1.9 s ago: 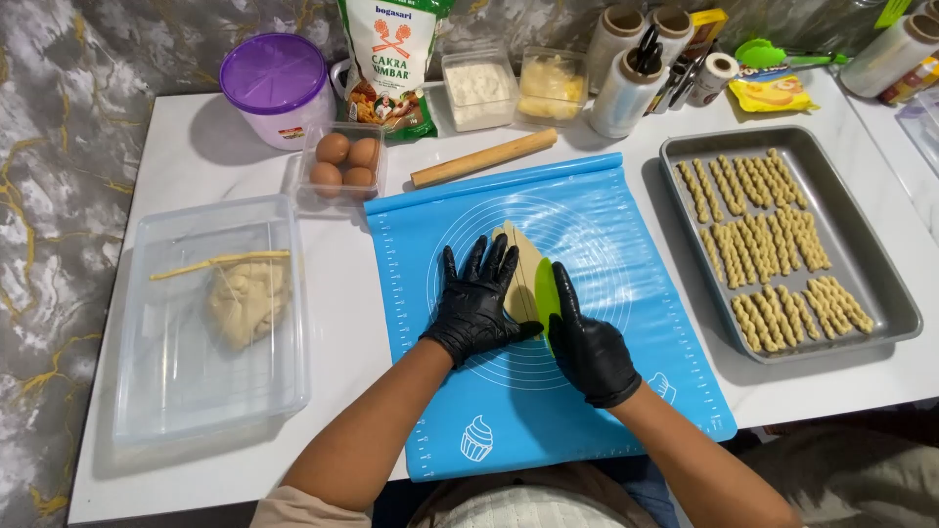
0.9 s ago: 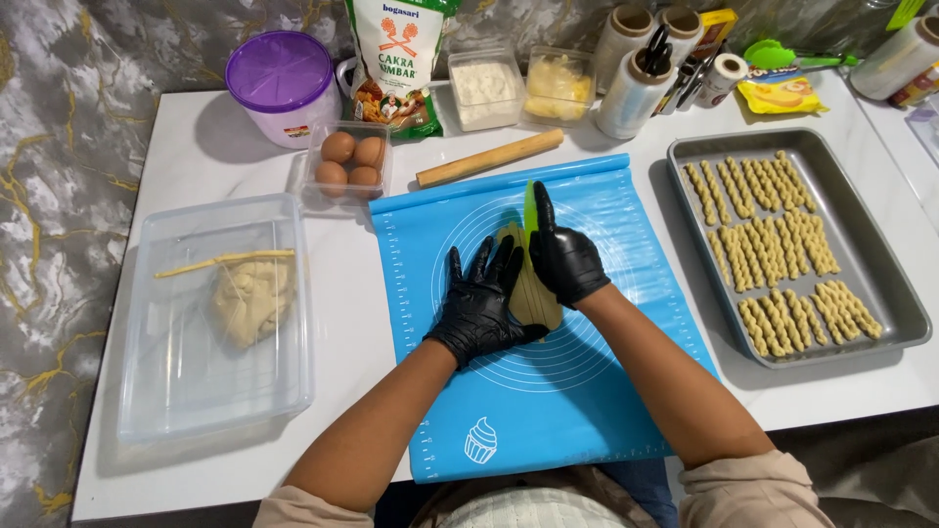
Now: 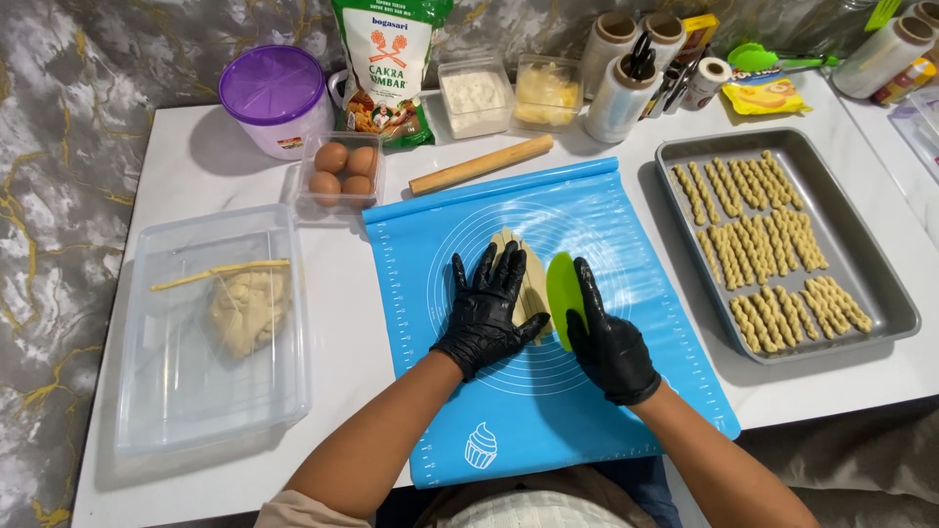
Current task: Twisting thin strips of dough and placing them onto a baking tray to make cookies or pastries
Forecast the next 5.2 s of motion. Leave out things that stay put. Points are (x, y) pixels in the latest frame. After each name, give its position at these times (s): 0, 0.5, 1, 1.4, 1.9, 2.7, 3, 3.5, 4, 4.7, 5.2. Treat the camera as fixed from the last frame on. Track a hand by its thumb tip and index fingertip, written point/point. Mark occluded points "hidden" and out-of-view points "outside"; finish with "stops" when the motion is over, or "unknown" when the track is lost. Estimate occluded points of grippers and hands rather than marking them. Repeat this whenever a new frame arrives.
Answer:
green plastic dough scraper: (562, 293) (560, 310) (550, 296) (538, 261) (526, 203) (528, 307) (526, 313) (517, 294) (500, 245) (506, 201) (520, 300)
left hand: (545, 316)/(524, 252) (552, 333)/(525, 258) (550, 334)/(525, 257) (550, 337)/(524, 258) (549, 333)/(522, 257) (521, 326)/(492, 252) (521, 324)/(492, 253) (523, 325)/(494, 254) (524, 328)/(495, 256) (517, 317)/(489, 252) (513, 318)/(492, 253)
right hand: (571, 333)/(579, 301) (572, 365)/(577, 317) (558, 342)/(560, 303) (542, 300)/(546, 277) (525, 233)/(534, 225) (541, 350)/(543, 312) (542, 362)/(537, 320) (525, 332)/(524, 307) (512, 285)/(515, 270) (510, 225)/(521, 201) (531, 338)/(535, 303)

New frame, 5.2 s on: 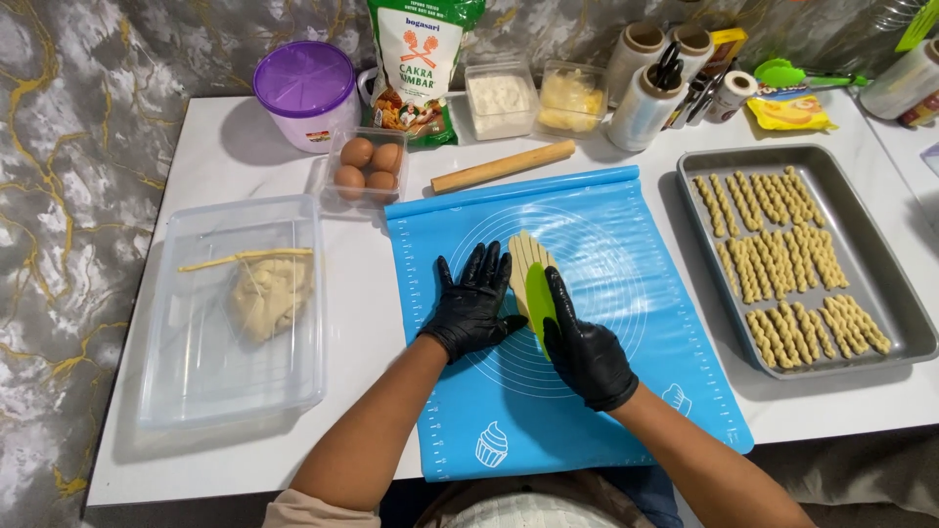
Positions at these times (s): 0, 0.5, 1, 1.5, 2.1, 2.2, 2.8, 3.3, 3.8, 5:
green plastic dough scraper: (538, 301) (531, 303) (518, 276) (511, 253) (514, 192) (528, 191) (622, 197) (656, 211) stops
small dough scrap: hidden hidden hidden hidden hidden hidden (563, 297) (563, 297) (576, 310) (412, 204)
left hand: (529, 319)/(510, 254) (529, 321)/(511, 257) (527, 320)/(512, 258) (526, 322)/(512, 260) (525, 312)/(507, 258) (523, 301)/(506, 257) (509, 281)/(508, 271) (511, 278)/(510, 270) (523, 275)/(532, 272) (425, 204)/(414, 186)
right hand: (545, 340)/(551, 306) (537, 349)/(539, 314) (524, 314)/(526, 295) (516, 292)/(519, 263) (519, 198)/(530, 169) (532, 192)/(541, 163) (596, 221)/(597, 209) (547, 264)/(552, 252) (578, 291)/(563, 279) (555, 237)/(544, 226)

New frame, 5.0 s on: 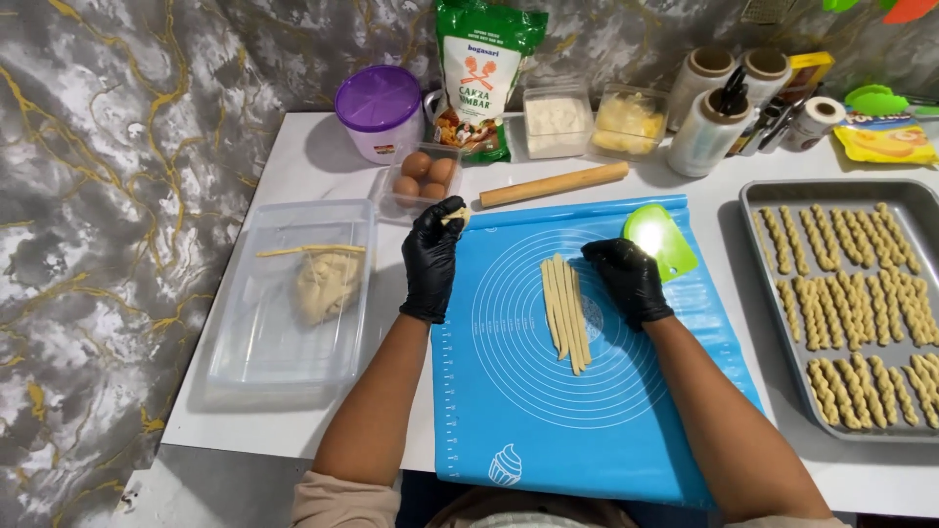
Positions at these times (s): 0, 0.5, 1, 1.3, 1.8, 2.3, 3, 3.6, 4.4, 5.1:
thin dough strip: (580, 312) (580, 312) (580, 312) (580, 312) (580, 312) (580, 312) (605, 331) (639, 371) (639, 378) (614, 379)
small dough scrap: (456, 216) (435, 175) stops
left hand: (466, 216)/(457, 198) (433, 178)/(433, 160) (479, 201)/(473, 164) (545, 265)/(560, 235) (571, 267)/(578, 234) (564, 263)/(566, 226) (558, 266)/(580, 232) (613, 382)/(628, 362) (625, 451)/(631, 381) (623, 477)/(623, 413)
right hand: (595, 259)/(584, 247) (595, 259)/(583, 249) (595, 258)/(582, 246) (595, 254)/(592, 243) (601, 246)/(594, 234) (590, 256)/(586, 244) (599, 314)/(592, 296) (673, 356)/(675, 343) (644, 424)/(645, 376) (620, 357)/(606, 315)

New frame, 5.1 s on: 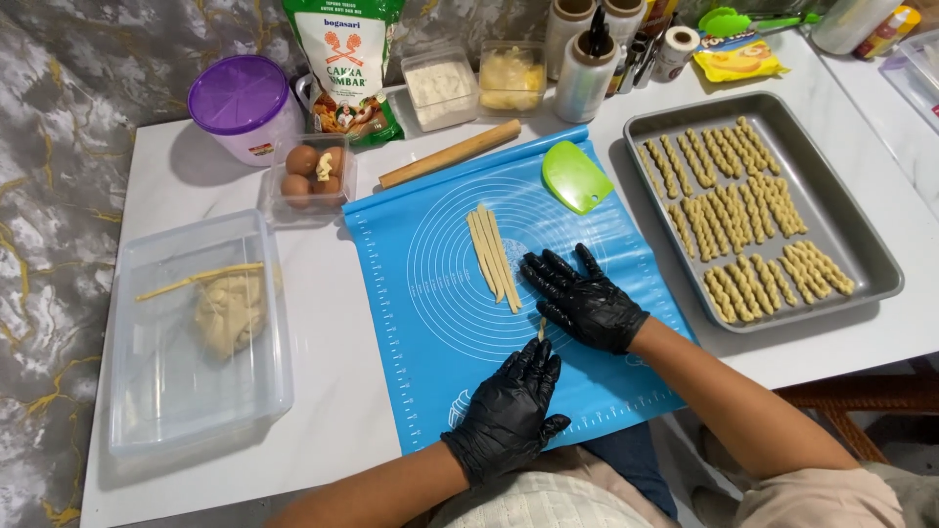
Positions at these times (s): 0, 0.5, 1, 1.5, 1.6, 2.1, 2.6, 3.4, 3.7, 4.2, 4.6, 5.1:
thin dough strip: (541, 329) (536, 305) (531, 314) (532, 369) (531, 370) (525, 369) (519, 363) (527, 357) (539, 358) (541, 357) (476, 315) (448, 308)
left hand: (567, 416)/(557, 358) (538, 370)/(520, 310) (510, 334)/(505, 316) (522, 390)/(512, 340) (540, 412)/(525, 347) (532, 468)/(526, 400) (525, 469)/(526, 408) (516, 415)/(505, 354) (522, 441)/(517, 383) (477, 379)/(515, 363) (434, 353)/(452, 330) (465, 372)/(436, 317)
right hand: (544, 307)/(522, 270) (554, 288)/(531, 251) (558, 291)/(551, 291) (570, 381)/(555, 354) (547, 417)/(542, 361) (532, 355)/(523, 307) (503, 318)/(492, 268) (547, 341)/(526, 296) (558, 365)/(538, 317) (573, 331)/(562, 328) (503, 277)/(493, 286) (472, 321)/(451, 288)

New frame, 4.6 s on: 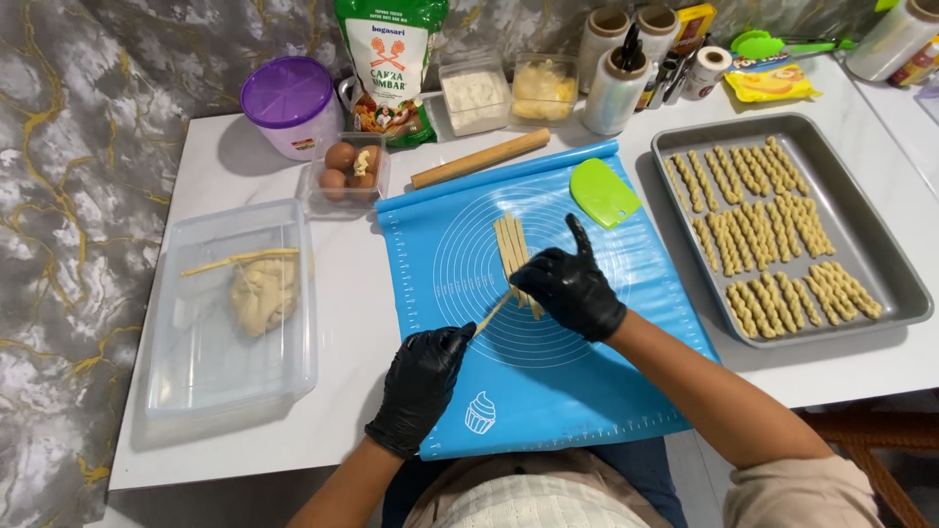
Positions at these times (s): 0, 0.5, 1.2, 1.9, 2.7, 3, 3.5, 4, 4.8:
thin dough strip: (494, 311) (467, 301) (458, 323) (466, 336) (470, 314) (468, 309) (469, 306) (474, 304) (485, 279)
left hand: (451, 345)/(471, 323) (481, 365)/(457, 309) (511, 411)/(485, 352) (422, 390)/(437, 348) (461, 295)/(480, 263) (450, 298)/(461, 260) (433, 304)/(442, 271) (417, 283)/(433, 276) (447, 257)/(447, 256)
right hand: (524, 275)/(513, 282) (490, 316)/(472, 282) (436, 299)/(407, 276) (468, 318)/(434, 295) (475, 409)/(441, 355) (509, 409)/(479, 352) (532, 378)/(503, 347) (511, 333)/(515, 329) (523, 282)/(521, 276)

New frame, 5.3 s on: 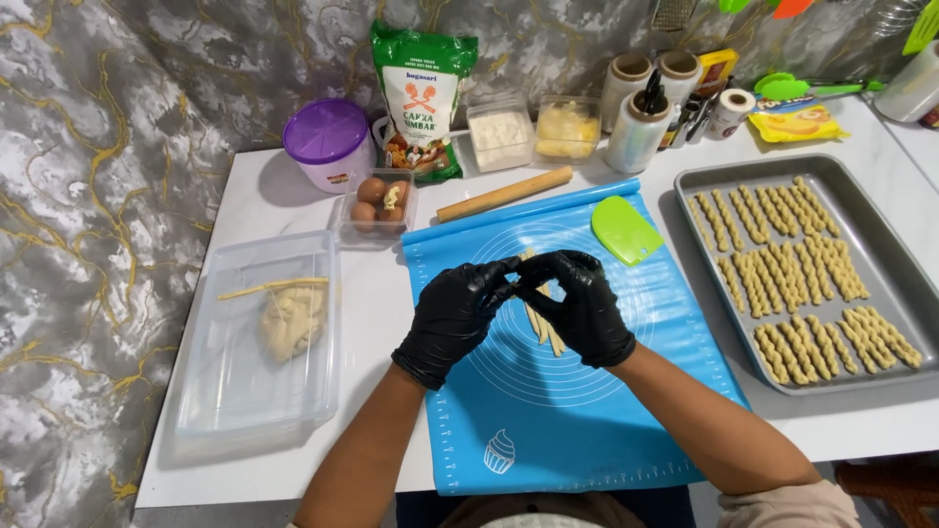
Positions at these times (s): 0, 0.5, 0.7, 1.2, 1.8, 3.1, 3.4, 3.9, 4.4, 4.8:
thin dough strip: (515, 282) (526, 282) (519, 289) (522, 283) (522, 286) (516, 284) (515, 280) (519, 281) (524, 287) (639, 297)
left hand: (504, 287)/(510, 275) (521, 273)/(524, 264) (517, 276)/(516, 264) (516, 278)/(513, 264) (507, 284)/(508, 262) (495, 281)/(500, 283) (491, 279)/(500, 277) (493, 281)/(502, 282) (505, 291)/(513, 281) (520, 310)/(535, 299)
right hand: (511, 289)/(514, 269) (542, 262)/(529, 240) (528, 284)/(508, 292) (541, 283)/(532, 269) (536, 288)/(526, 270) (540, 285)/(532, 267) (539, 283)/(531, 265) (538, 280)/(534, 262) (544, 285)/(536, 270) (651, 291)/(646, 278)

